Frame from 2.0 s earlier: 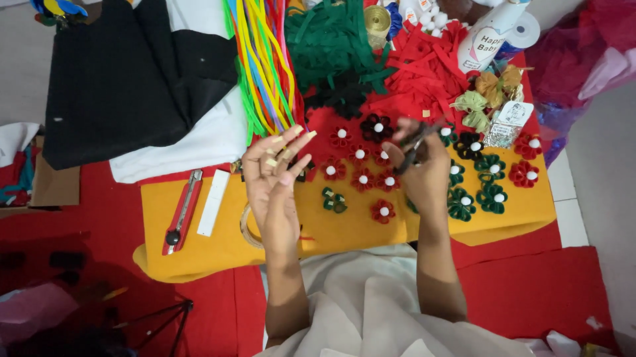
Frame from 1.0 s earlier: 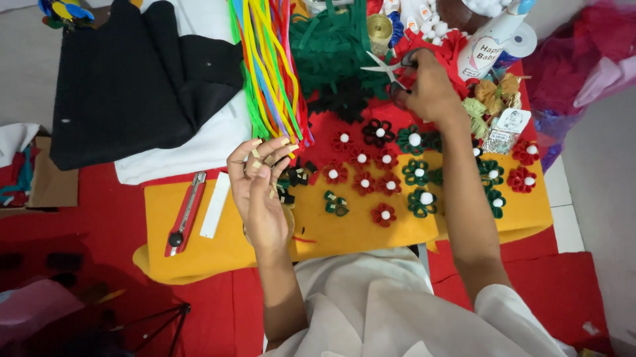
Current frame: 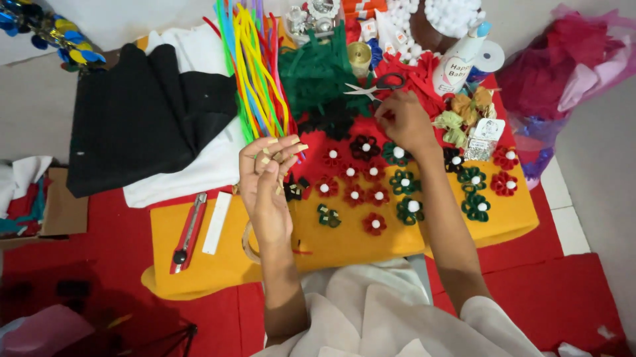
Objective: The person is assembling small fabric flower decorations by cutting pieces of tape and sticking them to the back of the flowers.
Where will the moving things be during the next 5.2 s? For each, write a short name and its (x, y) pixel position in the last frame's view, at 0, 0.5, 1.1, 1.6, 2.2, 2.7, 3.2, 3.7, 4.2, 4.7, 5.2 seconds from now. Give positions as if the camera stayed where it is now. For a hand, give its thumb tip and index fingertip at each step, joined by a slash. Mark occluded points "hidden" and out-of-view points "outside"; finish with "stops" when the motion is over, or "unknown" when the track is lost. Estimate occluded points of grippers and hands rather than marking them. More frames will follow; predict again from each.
red felt strip: hidden hidden (329, 170) (322, 184) (323, 186) (336, 176) (335, 175) (334, 177) (337, 182) (324, 173) (324, 172)
left hand: (273, 164)/(271, 141) (268, 177)/(267, 152) (321, 172)/(316, 160) (319, 170)/(287, 144) (320, 167)/(274, 144) (329, 171)/(296, 143) (330, 172)/(300, 143) (328, 173)/(301, 142) (330, 177)/(304, 144) (319, 169)/(291, 152) (314, 164)/(286, 162)
right hand: (380, 121)/(380, 117) (378, 113)/(377, 111) (340, 183)/(340, 171) (336, 191)/(333, 182) (342, 205)/(326, 199) (336, 178)/(344, 172) (334, 173)/(344, 169) (336, 172)/(340, 171) (335, 176)/(342, 173) (339, 184)/(347, 170) (326, 179)/(330, 174)

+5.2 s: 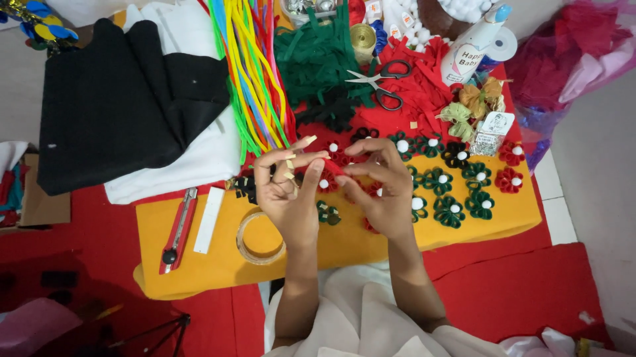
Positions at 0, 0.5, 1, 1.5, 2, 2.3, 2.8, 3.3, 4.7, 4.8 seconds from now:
black-handled scissors: (379, 81) (379, 78) (397, 83) (363, 224) (354, 219) (354, 221) (358, 216) (382, 196) (388, 86) (388, 86)
red felt strip: (334, 168) (321, 166) (316, 164) (321, 165) (327, 168) (328, 168) (336, 170) (328, 166) (366, 144) (381, 139)
left hand: (323, 158)/(293, 157) (300, 161)/(273, 160) (297, 156)/(289, 149) (303, 154)/(302, 150) (311, 154)/(308, 148) (313, 156)/(311, 150) (319, 161)/(311, 152) (308, 157)/(297, 150) (309, 157)/(280, 149) (308, 153)/(277, 145)
right hand: (336, 175)/(341, 170) (404, 92)/(401, 66) (412, 108)/(420, 80) (396, 258)/(340, 225) (377, 260)/(327, 222) (371, 268)/(338, 227) (378, 256)/(341, 225) (367, 217)/(361, 195) (377, 155)/(370, 154) (393, 150)/(386, 149)

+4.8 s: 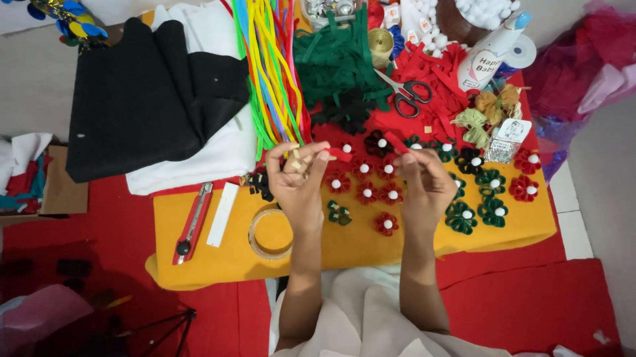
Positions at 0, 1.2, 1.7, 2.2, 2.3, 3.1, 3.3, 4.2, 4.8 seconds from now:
red felt strip: (396, 143) (398, 146) (393, 147) (400, 138) (386, 118) (405, 109) (388, 136) (366, 194) (367, 198)
short red felt piece: (339, 154) hidden (356, 100) (356, 115) (357, 115) hidden hidden hidden hidden
left hand: (323, 153)/(294, 144) (342, 115)/(316, 72) (337, 113)/(331, 86) (343, 115)/(338, 92) (347, 115)/(341, 92) (344, 106)/(329, 86) (340, 122)/(340, 112) (359, 173)/(351, 173) (375, 184)/(335, 157)
right hand: (408, 154)/(401, 153) (409, 155)/(405, 153) (404, 155)/(400, 156) (404, 142)/(398, 136) (391, 132)/(386, 128) (411, 114)/(415, 104) (407, 133)/(413, 127) (372, 189)/(377, 189) (367, 197)/(372, 181)

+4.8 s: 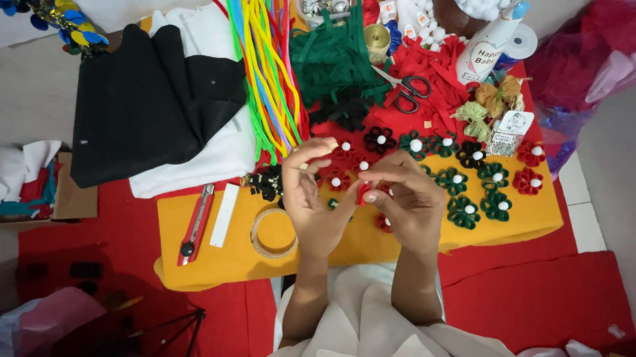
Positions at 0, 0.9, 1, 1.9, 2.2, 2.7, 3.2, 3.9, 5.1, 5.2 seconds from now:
red felt strip: (363, 192) (362, 165) (363, 162) (391, 143) (401, 159) (355, 170) (357, 182) (359, 171) (343, 151) (338, 156)
left hand: (369, 178)/(328, 152) (364, 169)/(313, 104) (361, 163)/(313, 102) (395, 202)/(389, 147) (362, 171)/(350, 135) (358, 170)/(342, 153) (372, 183)/(347, 158) (368, 176)/(342, 146) (295, 156)/(299, 129) (298, 155)/(303, 130)
right hand: (362, 191)/(366, 175) (364, 160)/(373, 152) (365, 159)/(371, 152) (390, 137)/(395, 133) (409, 149)/(408, 151) (369, 166)/(376, 164) (369, 169)/(378, 166) (369, 163)/(373, 159) (342, 143)/(344, 145) (339, 152)/(339, 151)

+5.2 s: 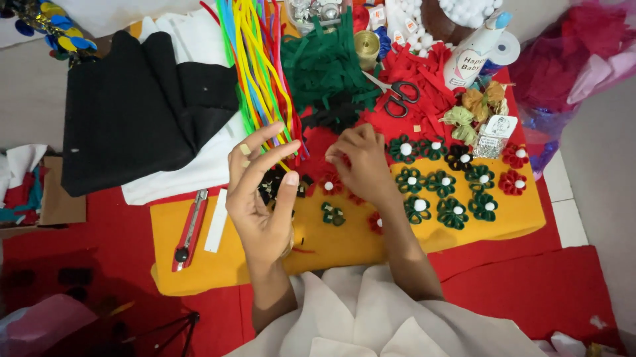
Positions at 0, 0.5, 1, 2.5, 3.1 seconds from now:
left hand: (293, 167)/(298, 143) (296, 160)/(301, 135) (307, 169)/(291, 119) (288, 171)/(233, 122) (292, 169)/(242, 121)
right hand: (332, 158)/(331, 157) (330, 162)/(330, 159) (347, 133)/(344, 122) (427, 114)/(432, 104) (445, 86)/(460, 83)

